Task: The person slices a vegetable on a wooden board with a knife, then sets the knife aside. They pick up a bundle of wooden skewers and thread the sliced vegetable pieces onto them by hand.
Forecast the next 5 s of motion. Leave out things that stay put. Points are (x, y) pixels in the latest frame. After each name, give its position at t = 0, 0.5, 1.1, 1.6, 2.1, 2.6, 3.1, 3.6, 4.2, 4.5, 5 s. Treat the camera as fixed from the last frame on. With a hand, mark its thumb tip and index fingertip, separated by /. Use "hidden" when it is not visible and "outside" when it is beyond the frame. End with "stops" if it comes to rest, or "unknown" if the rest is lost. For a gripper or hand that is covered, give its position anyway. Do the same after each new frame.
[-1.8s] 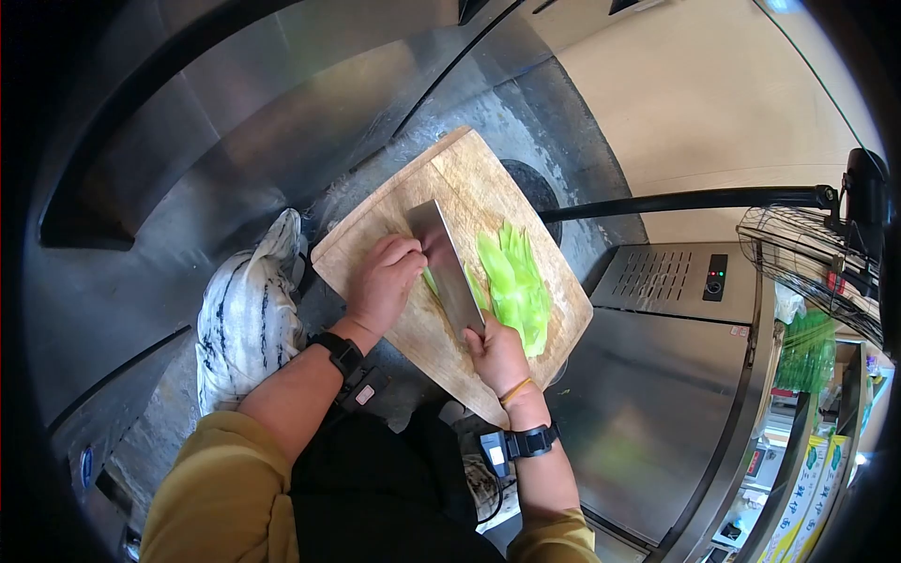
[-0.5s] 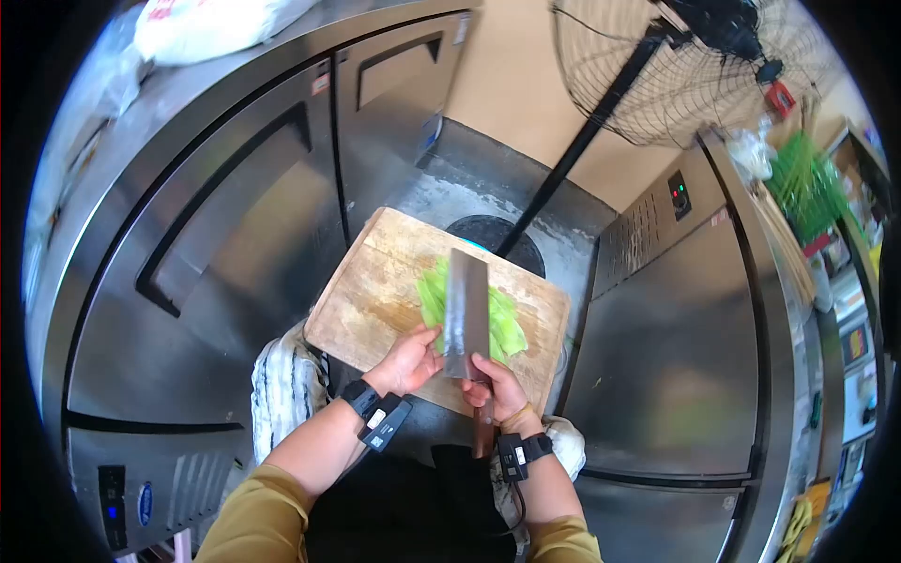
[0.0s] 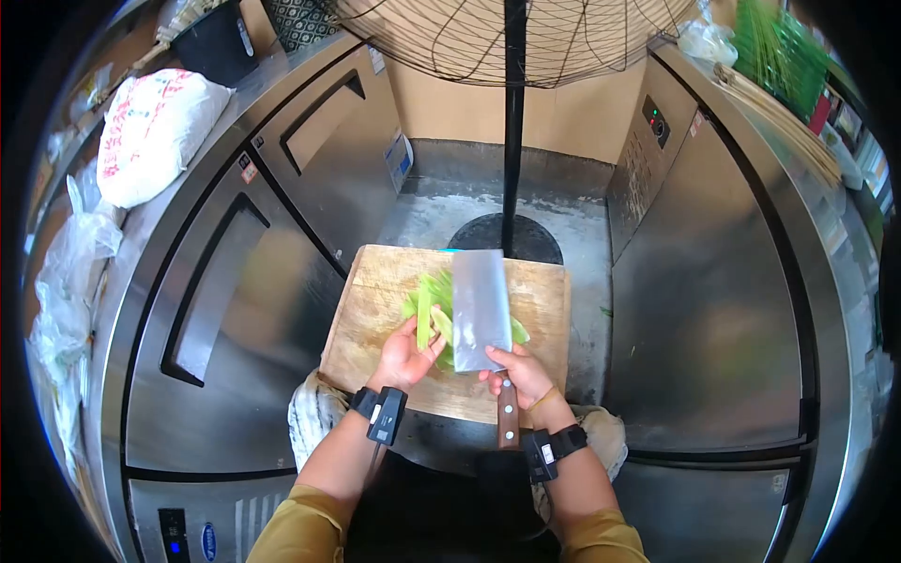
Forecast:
cleaver with wooden handle: (486, 327) (552, 313) (626, 305) (861, 260) (849, 254) stops
pale green vegetable stick: (424, 318) (389, 324) (364, 357) (356, 364) outside hidden hidden hidden hidden hidden hidden
thin green vegetable slice: hidden hidden hidden hidden hidden (495, 327) (501, 306) (488, 319) (479, 358) (448, 399) (471, 334)
left hand: (416, 314)/(434, 306) (397, 329)/(400, 325) (371, 376)/(373, 362) (362, 384)/(360, 374) (265, 550)/(272, 550) outside outside outside (354, 556)/(354, 558) (429, 409)/(432, 400) (399, 366)/(405, 356)
right hand: (487, 347)/(482, 347) (546, 342)/(547, 330) (618, 398)/(613, 376) (879, 234)/(854, 231) (540, 344)/(538, 343) (493, 339)/(500, 334) (506, 309)/(505, 312) (491, 329)/(494, 326) (480, 364)/(482, 356) (448, 404)/(448, 402) (473, 345)/(476, 338)

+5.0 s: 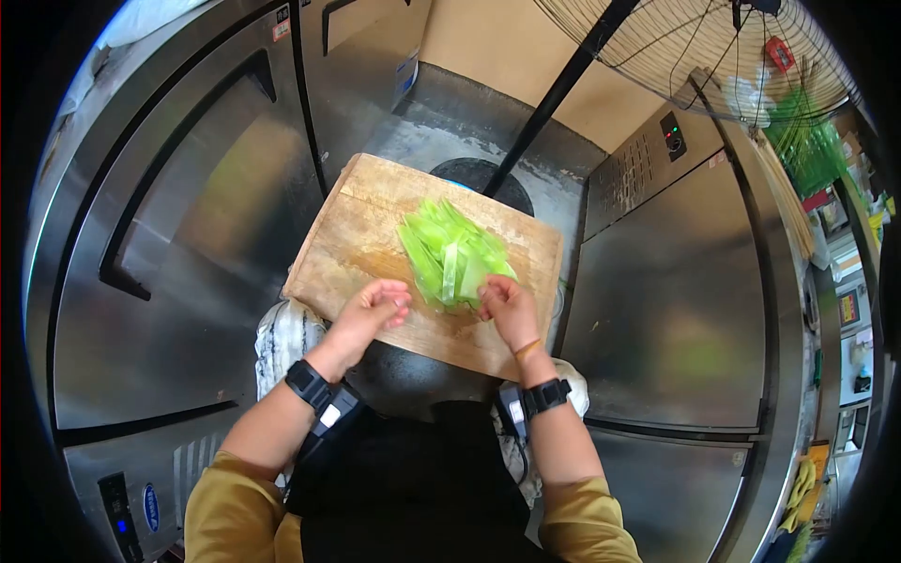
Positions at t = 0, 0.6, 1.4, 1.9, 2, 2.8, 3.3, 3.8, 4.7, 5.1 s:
bundle of wooden skewers: (786, 195) (786, 195) (786, 195) (786, 195) (786, 195) (786, 195) (784, 189) (789, 222) (853, 245) (636, 249)
left hand: (401, 299)/(407, 289) (355, 217)/(360, 213) (336, 221)/(339, 216) (342, 225)/(345, 220) (344, 224)/(347, 218) (358, 219)/(359, 212) (366, 210)/(370, 207) (368, 208)/(374, 206) (374, 223)/(374, 217) (374, 220)/(396, 206)
right hand: (480, 289)/(481, 283) (580, 366)/(583, 359) (558, 359)/(561, 355) (729, 303)/(738, 289) (791, 279)/(796, 266) (760, 164)/(777, 162) (756, 139)/(764, 139) (794, 191)/(806, 208) (850, 249)/(846, 229) (602, 331)/(582, 312)

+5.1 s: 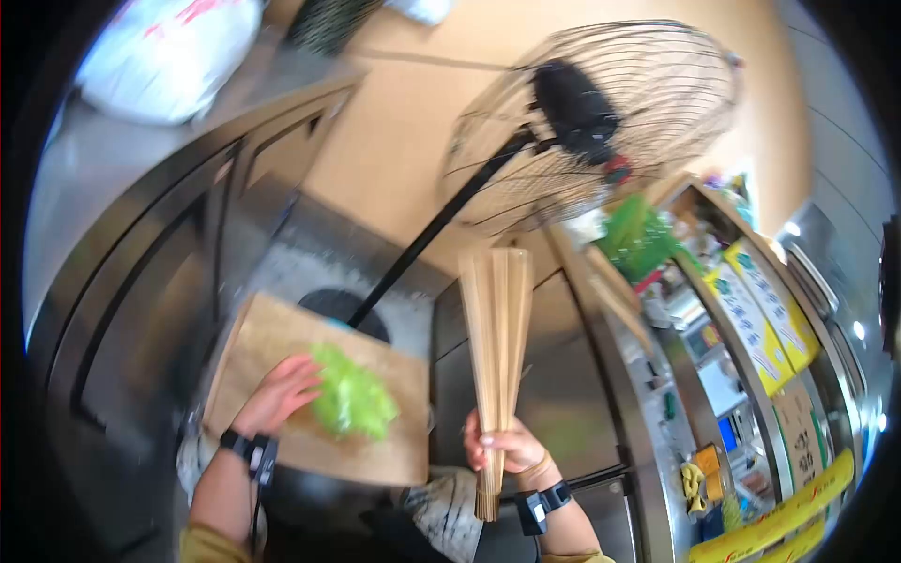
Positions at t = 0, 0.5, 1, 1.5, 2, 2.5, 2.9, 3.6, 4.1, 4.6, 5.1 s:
bundle of wooden skewers: (494, 377) (348, 451) (372, 486) (366, 515) (417, 503) (412, 504) (400, 508) (407, 501) (386, 471) (360, 493) (371, 498)
bundle of wooden skewers: hidden hidden hidden hidden hidden hidden hidden (432, 483) (413, 465) (399, 486) (410, 494)
left hand: (302, 372)/(311, 358) (306, 382)/(317, 386) (328, 409)/(336, 407) (317, 448)/(323, 447) (385, 443)/(377, 436) (366, 451)/(362, 440) (365, 451)/(363, 444) (388, 450)/(398, 455) (390, 415)/(387, 415) (364, 455)/(361, 462) (386, 475)/(382, 489)
right hand: (485, 437)/(469, 428) (348, 470)/(340, 461) (368, 495)/(352, 491) (334, 490)/(313, 482) (394, 467)/(374, 459) (385, 465)/(369, 456) (377, 466)/(365, 458) (403, 447)/(392, 442) (396, 475)/(388, 451) (379, 492)/(379, 476) (394, 494)/(392, 484)

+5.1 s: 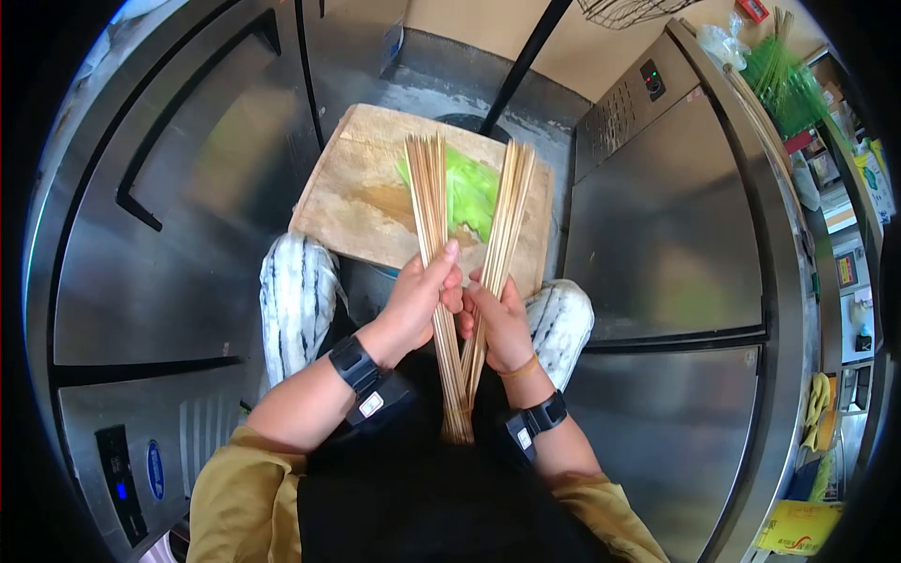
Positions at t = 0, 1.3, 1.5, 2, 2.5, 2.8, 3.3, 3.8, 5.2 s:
bundle of wooden skewers: (441, 289) (384, 252) (376, 220) (393, 187) (355, 314) (417, 283) (416, 324) (366, 265) (364, 284)
bundle of wooden skewers: (490, 286) (519, 221) (531, 206) (526, 215) stops
left hand: (457, 247)/(453, 271) (393, 230)/(389, 258) (375, 202)/(377, 232) (417, 237)/(414, 223) (432, 336)/(461, 278) (458, 297)/(444, 285) (467, 323)/(455, 313) (400, 263)/(389, 256) (389, 301)/(384, 295)
right hand: (471, 286)/(474, 275) (508, 258)/(521, 238) (512, 242)/(529, 225) (440, 300)/(445, 287) (449, 352)/(440, 325) (561, 217)/(544, 216) (464, 229)/(458, 230) (401, 290)/(392, 282) (451, 276)/(436, 279)

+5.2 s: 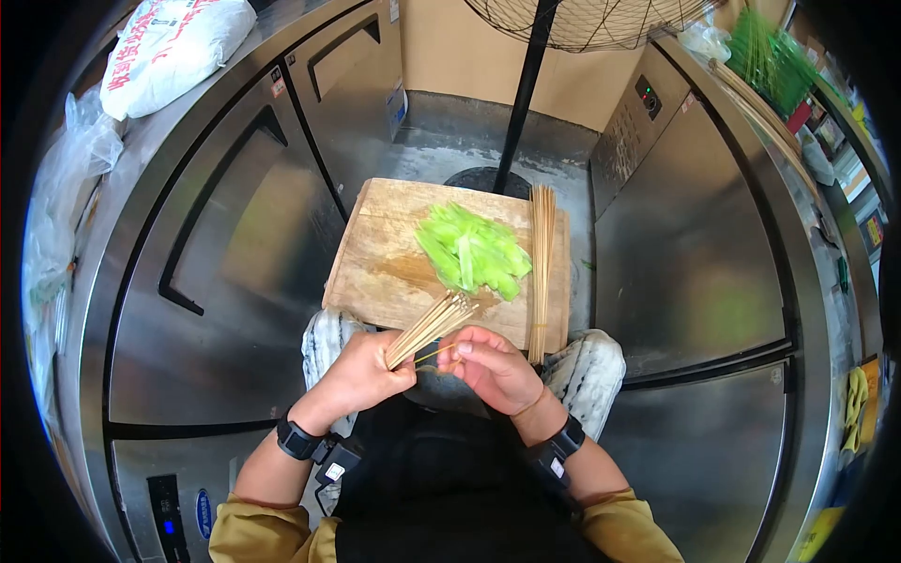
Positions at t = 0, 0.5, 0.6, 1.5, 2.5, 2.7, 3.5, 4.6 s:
bundle of wooden skewers: (387, 359) (360, 379) (348, 386) (348, 391) (310, 403) (296, 416) (360, 362) (342, 306)
bundle of wooden skewers: (542, 273) (542, 273) (542, 273) (542, 273) (542, 273) (542, 273) (542, 273) (576, 249)
left hand: (411, 372)/(406, 367) (408, 366)/(402, 349) (411, 364)/(404, 355) (380, 386)/(409, 343) (389, 383)/(413, 348) (384, 380)/(383, 369) (417, 383)/(412, 383) (341, 314)/(342, 288)
right hand: (461, 347)/(448, 351) (487, 365)/(475, 320) (483, 355)/(480, 311) (521, 291)/(481, 288) (438, 420)/(418, 362) (400, 422)/(364, 382) (451, 414)/(446, 380) (564, 314)/(564, 307)

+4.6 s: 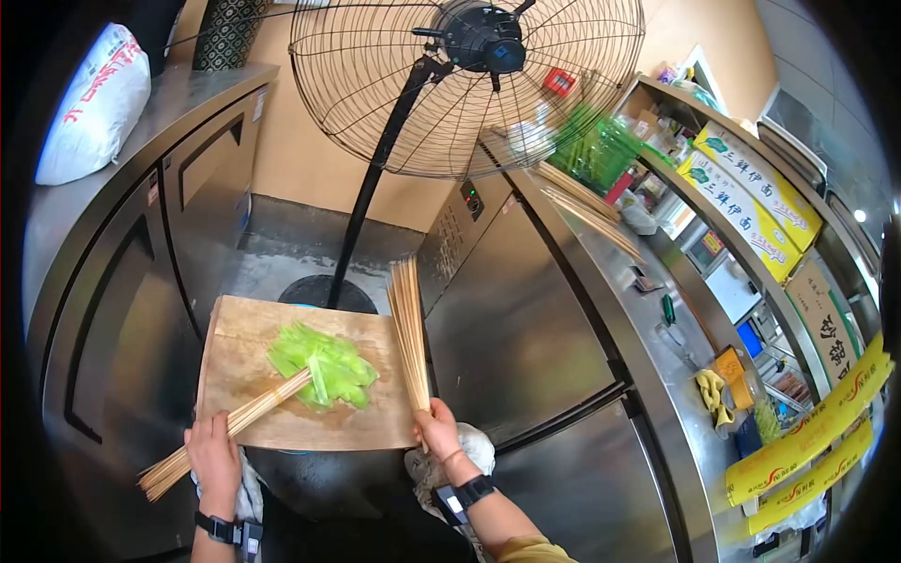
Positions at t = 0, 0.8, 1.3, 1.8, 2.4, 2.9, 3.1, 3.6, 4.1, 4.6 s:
bundle of wooden skewers: (225, 432) (225, 452) (339, 442) (390, 421) (403, 422) (394, 432) (395, 441) (397, 452) (394, 428) (399, 427)
bundle of wooden skewers: (412, 352) (623, 249) (623, 249) (623, 249) (623, 249) (623, 249) (623, 249) (623, 249) hidden hidden
left hand: (226, 440)/(222, 416) (256, 456)/(259, 454) (413, 496)/(411, 489) (190, 491)/(186, 460) unknown
right hand: (415, 412)/(414, 406) (420, 351)/(407, 333) (329, 451)/(316, 445) (373, 397)/(366, 396) (390, 398)/(377, 397) (376, 409)/(364, 410) (370, 413)/(368, 422) (360, 423)/(357, 423) (363, 404)/(360, 403) (368, 405)/(364, 400)

